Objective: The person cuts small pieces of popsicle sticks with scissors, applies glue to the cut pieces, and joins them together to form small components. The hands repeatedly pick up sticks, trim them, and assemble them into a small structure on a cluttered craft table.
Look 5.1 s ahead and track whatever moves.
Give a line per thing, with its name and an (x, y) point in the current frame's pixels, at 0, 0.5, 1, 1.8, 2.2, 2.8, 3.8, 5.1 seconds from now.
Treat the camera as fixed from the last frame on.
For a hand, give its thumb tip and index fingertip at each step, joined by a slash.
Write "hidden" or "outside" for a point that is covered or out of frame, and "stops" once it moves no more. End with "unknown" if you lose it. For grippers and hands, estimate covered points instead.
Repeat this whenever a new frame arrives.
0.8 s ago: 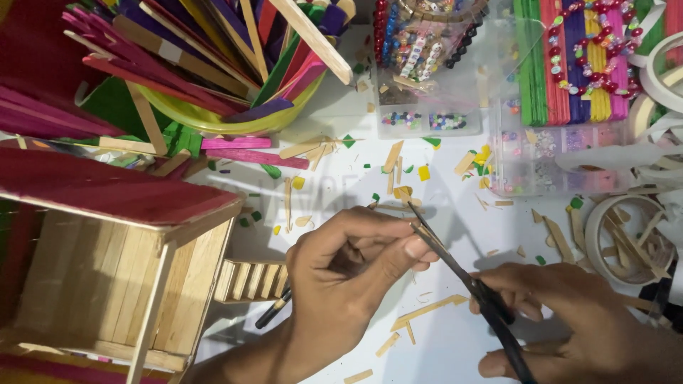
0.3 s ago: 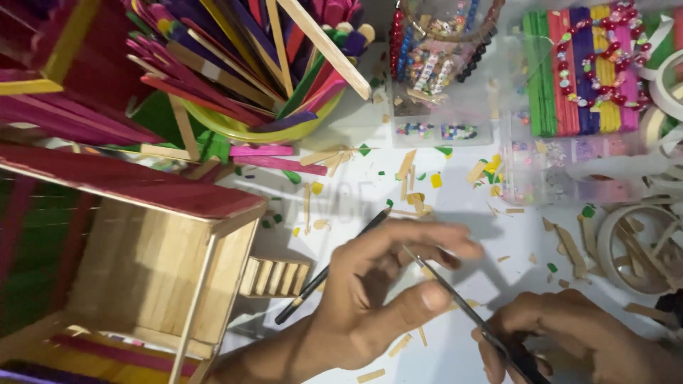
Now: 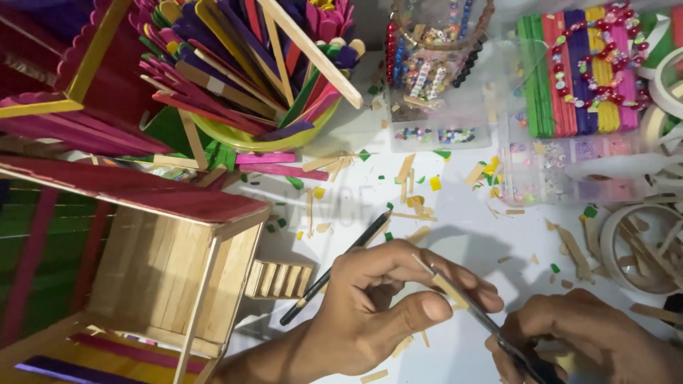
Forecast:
small plain popsicle stick piece: (450, 291) (446, 294) (449, 292) (447, 293) (451, 297) (452, 300) (453, 306) (456, 312)
left hand: (443, 303)/(455, 289) (449, 296)/(461, 292) (454, 293)/(463, 292) (450, 292)/(457, 294) (444, 292)/(464, 285) (453, 302)/(466, 296) (448, 300)/(454, 302) (455, 306)/(459, 309)
right hand: outside/(499, 358) outside/(504, 368) outside/(502, 370) outside/(495, 366) outside/(501, 367) outside/(501, 372) outside/(496, 362) (497, 371)/(502, 361)

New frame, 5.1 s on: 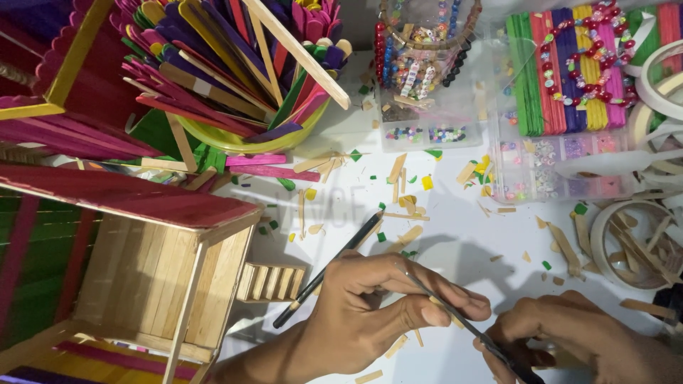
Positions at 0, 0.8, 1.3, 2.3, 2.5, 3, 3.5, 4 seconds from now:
black-handled scissors: (481, 337) (478, 336) (477, 337) (561, 360) (594, 260) (510, 241) (497, 238) (497, 238)
small plain popsicle stick piece: (448, 314) (448, 315) (452, 320) hidden hidden (461, 283) hidden hidden
left hand: (447, 307)/(452, 310) (447, 311)/(456, 308) (451, 316)/(463, 312) (415, 258)/(437, 252) (416, 251)/(434, 235) (461, 295)/(468, 264) (448, 274)/(451, 265) (442, 272)/(434, 265)
right hand: (492, 370)/(497, 360) outside/(501, 356) outside/(493, 361) (617, 348)/(587, 350) (603, 278)/(599, 273) (550, 293)/(545, 276) (585, 225)/(594, 238) (651, 189)/outside

